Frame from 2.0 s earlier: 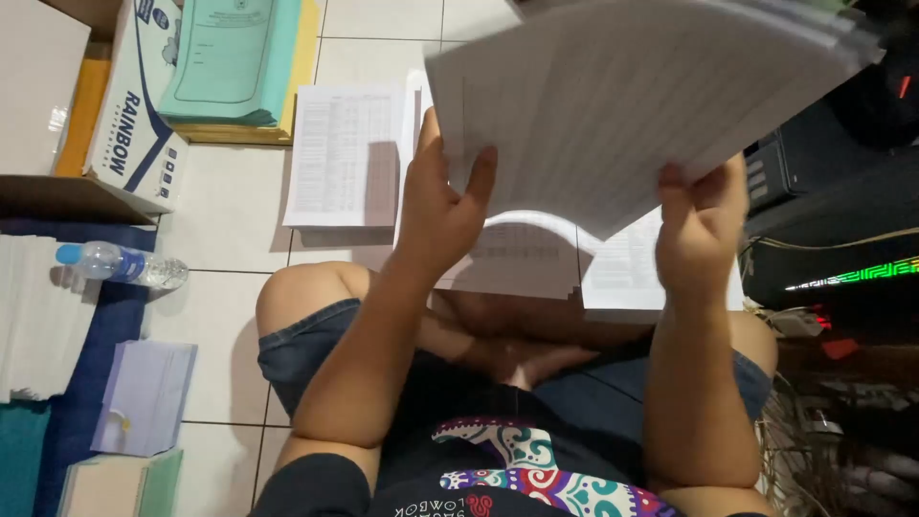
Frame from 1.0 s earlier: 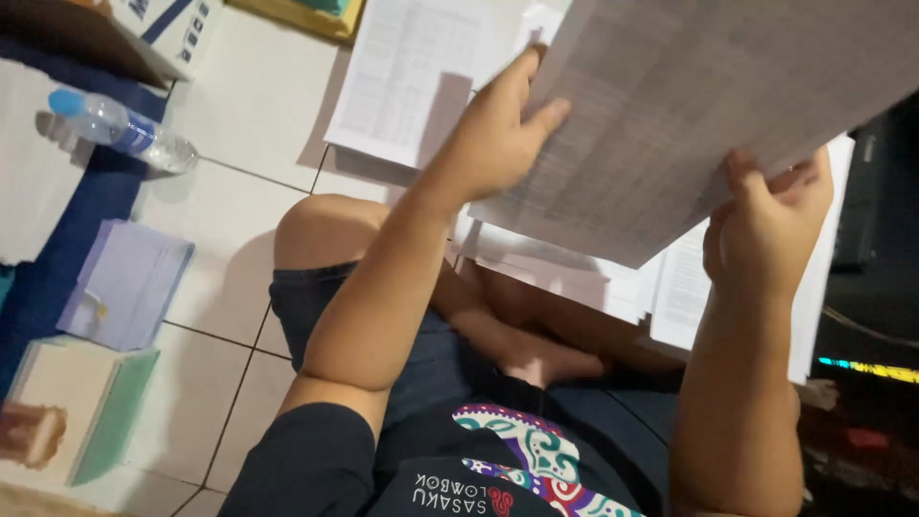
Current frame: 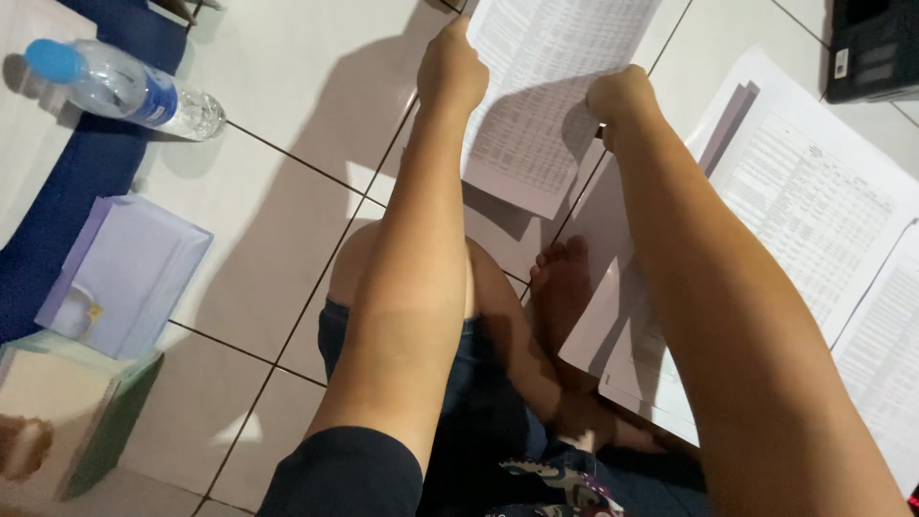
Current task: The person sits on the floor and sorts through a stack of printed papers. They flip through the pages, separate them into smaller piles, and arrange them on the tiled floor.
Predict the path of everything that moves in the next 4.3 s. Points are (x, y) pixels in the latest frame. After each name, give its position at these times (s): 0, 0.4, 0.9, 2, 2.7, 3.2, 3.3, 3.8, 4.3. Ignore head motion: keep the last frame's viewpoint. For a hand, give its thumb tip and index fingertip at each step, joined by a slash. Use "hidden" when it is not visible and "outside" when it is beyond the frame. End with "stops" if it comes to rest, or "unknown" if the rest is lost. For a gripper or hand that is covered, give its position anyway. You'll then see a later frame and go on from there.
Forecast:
stack of printed papers: (546, 83) (544, 86) (536, 91) (530, 86) (562, 106) stops
sheaf of printed table pages: (887, 352) (887, 352) (887, 352) (887, 352) (887, 352) (887, 352) (871, 380) (884, 365) (792, 295)
left hand: (458, 60)/(478, 39) (456, 64)/(474, 30) (452, 62)/(458, 20) (466, 44)/(460, 43) (858, 463)/(882, 466) (797, 494)/(800, 489) outside (687, 401)/(700, 344) (627, 428)/(658, 389)
right hand: (613, 102)/(601, 99) (600, 125)/(596, 138) (599, 141)/(603, 155) (574, 98)/(555, 114) outside (810, 513)/(858, 493) (802, 502)/(845, 481) outside/(903, 484) (787, 459)/(793, 422)

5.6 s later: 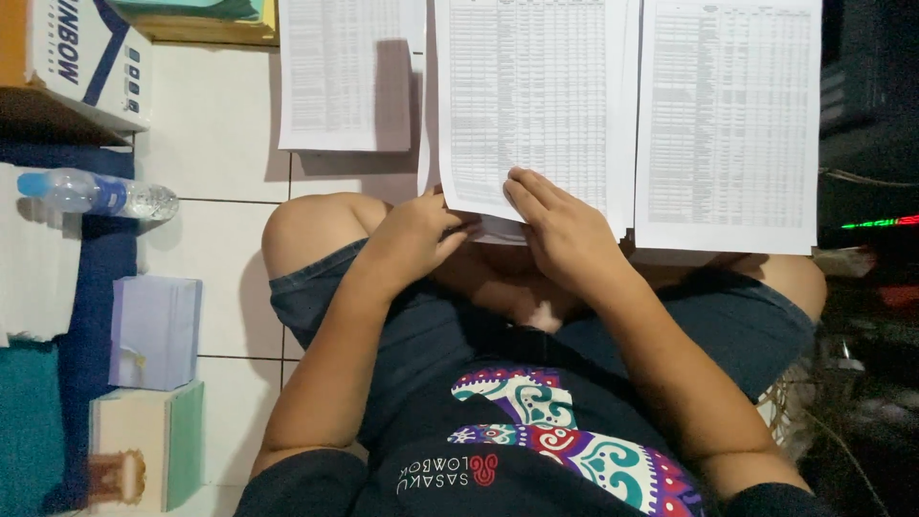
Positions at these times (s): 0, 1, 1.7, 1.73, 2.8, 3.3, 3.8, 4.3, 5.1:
sheaf of printed table pages: (528, 98) (803, 121) (707, 111) (707, 111) (725, 95) (567, 88) (532, 84) outside (727, 98)
left hand: (472, 237)/(466, 231) (669, 241)/(649, 236) outside outside (494, 220)/(496, 191) (481, 241)/(482, 201) (498, 175)/(506, 158) (674, 248)/(656, 226) (559, 213)/(555, 199)
right hand: (528, 221)/(507, 183) (785, 199)/(839, 136) (730, 245)/(689, 187) (729, 244)/(691, 187) (725, 213)/(711, 196) (586, 191)/(548, 150) (557, 197)/(536, 174) outside (756, 220)/(739, 212)

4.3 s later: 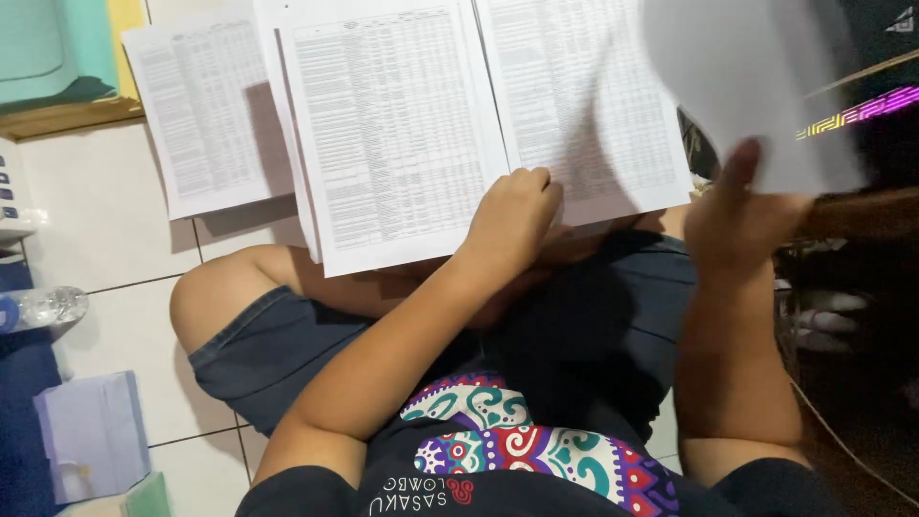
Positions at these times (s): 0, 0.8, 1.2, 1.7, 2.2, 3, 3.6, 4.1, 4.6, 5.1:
sheaf of printed table pages: (754, 79) (584, 72) (389, 102) (386, 123) (720, 23) (584, 68) (399, 113) (512, 66) (605, 78) (582, 67)
left hand: (567, 227)/(540, 212) (441, 224)/(431, 212) (385, 271)/(381, 251) (373, 237)/(370, 247) (559, 210)/(543, 200) (448, 210)/(443, 195) (386, 248)/(379, 253) (461, 200)/(469, 184) (550, 207)/(560, 188) (500, 209)/(487, 210)
right hand: (749, 144)/(771, 113) (634, 183)/(619, 178) (435, 184)/(398, 155) (393, 251)/(389, 205) (795, 69)/(787, 141) (636, 175)/(625, 171) (435, 219)/(399, 190) (556, 108)/(565, 116) (648, 173)/(595, 133) (635, 168)/(625, 166)

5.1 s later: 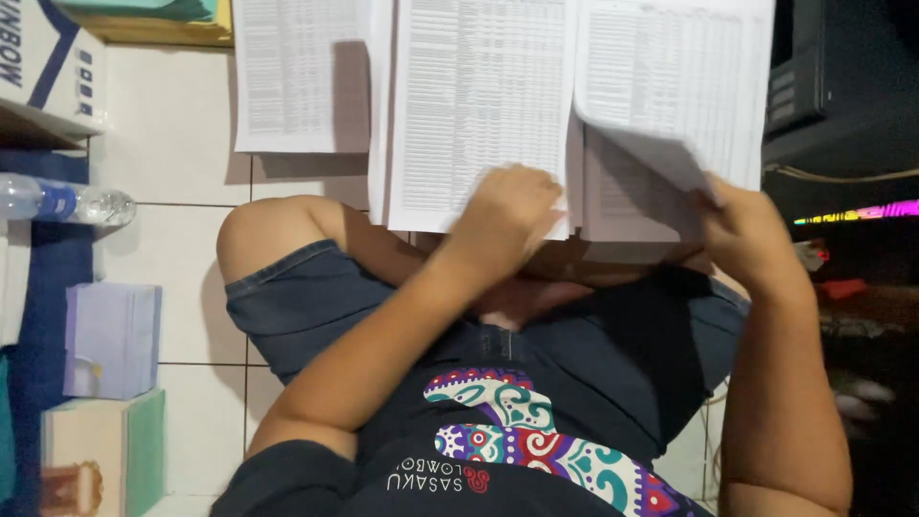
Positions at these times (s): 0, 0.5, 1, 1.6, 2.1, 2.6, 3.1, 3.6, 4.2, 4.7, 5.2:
sheaf of printed table pages: (672, 93) (490, 88) (488, 89) (692, 103) (663, 93) (478, 92) (481, 100) (611, 83) (666, 112) stops
left hand: (565, 212)/(552, 210) (446, 238)/(434, 214) (477, 176)/(481, 157) (620, 237)/(605, 223) (547, 193)/(533, 190) (431, 239)/(422, 225) (415, 237)/(411, 225) (568, 189)/(576, 164) (591, 233)/(591, 228) (592, 231)/(597, 232) (626, 224)/(611, 232)
right hand: (700, 204)/(689, 200) (490, 186)/(463, 150) (530, 169)/(523, 156) (673, 221)/(682, 159) (714, 187)/(714, 198) (492, 197)/(467, 171) (491, 214)/(467, 181) (660, 132)/(663, 140) (673, 212)/(654, 180) (687, 235)/(651, 188) (694, 245)/(651, 188)

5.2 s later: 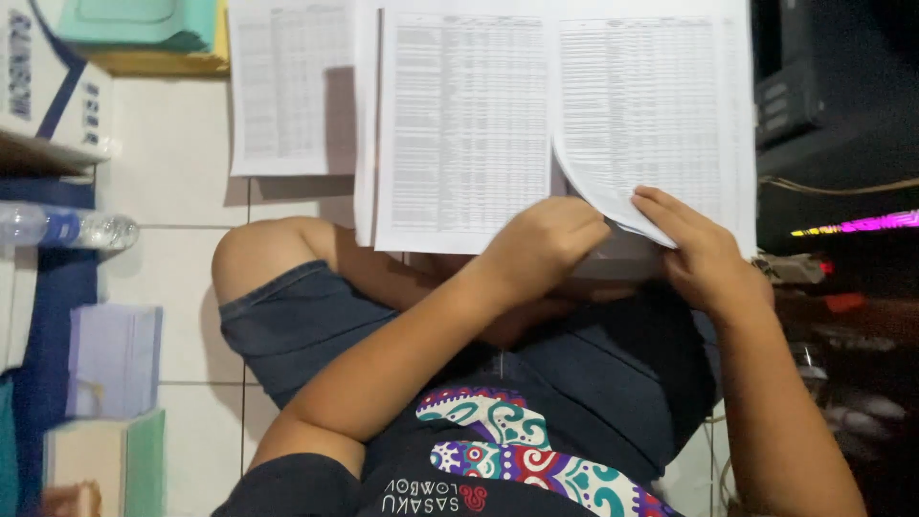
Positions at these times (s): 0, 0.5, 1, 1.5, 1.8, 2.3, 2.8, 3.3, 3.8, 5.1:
sheaf of printed table pages: (643, 122) (491, 80) (466, 113) (821, 111) (648, 117) (638, 117) (469, 100) (458, 121) (820, 124) (483, 92)
left hand: (603, 239)/(589, 247) (431, 251)/(421, 227) (427, 215)/(430, 209) (606, 243)/(601, 238) (603, 236)/(596, 236) (583, 226)/(576, 220) (437, 253)/(420, 239) (425, 224)/(423, 223) (615, 242)/(604, 227) (431, 251)/(419, 231)
right hand: (682, 258)/(635, 202) (515, 176)/(494, 145) (467, 218)/(451, 185) (822, 183)/(855, 170) (660, 228)/(638, 196) (669, 233)/(657, 201) (478, 187)/(456, 166) (472, 227)/(453, 193) (822, 168)/(838, 164) (504, 175)/(478, 141)

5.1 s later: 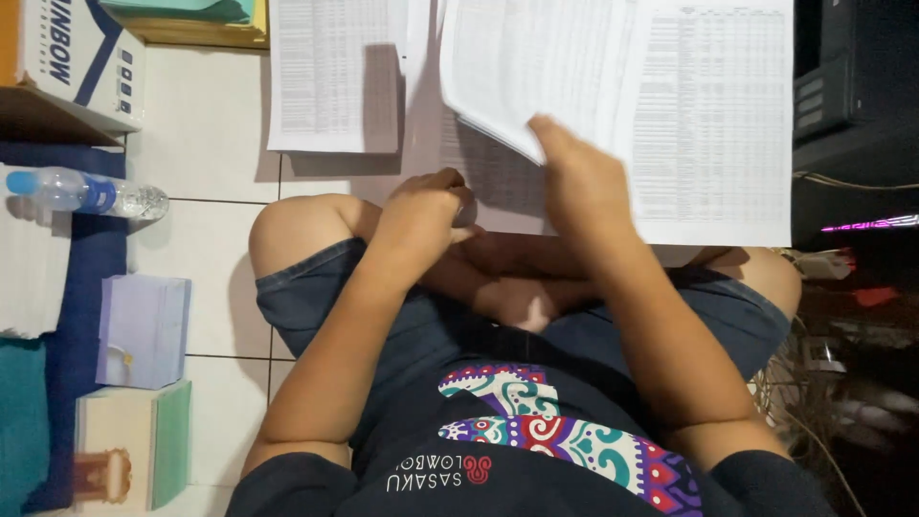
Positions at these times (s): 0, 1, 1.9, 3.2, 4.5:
sheaf of printed table pages: (543, 69) (516, 101) (778, 98) (685, 47) (779, 106)
left hand: (474, 230)/(462, 209) (452, 231)/(448, 216) (648, 215)/(649, 202) (501, 228)/(491, 188) (647, 245)/(649, 228)
right hand: (557, 154)/(534, 119) (525, 204)/(503, 177) (843, 112)/(798, 130) (698, 154)/(684, 133) (791, 158)/(815, 127)

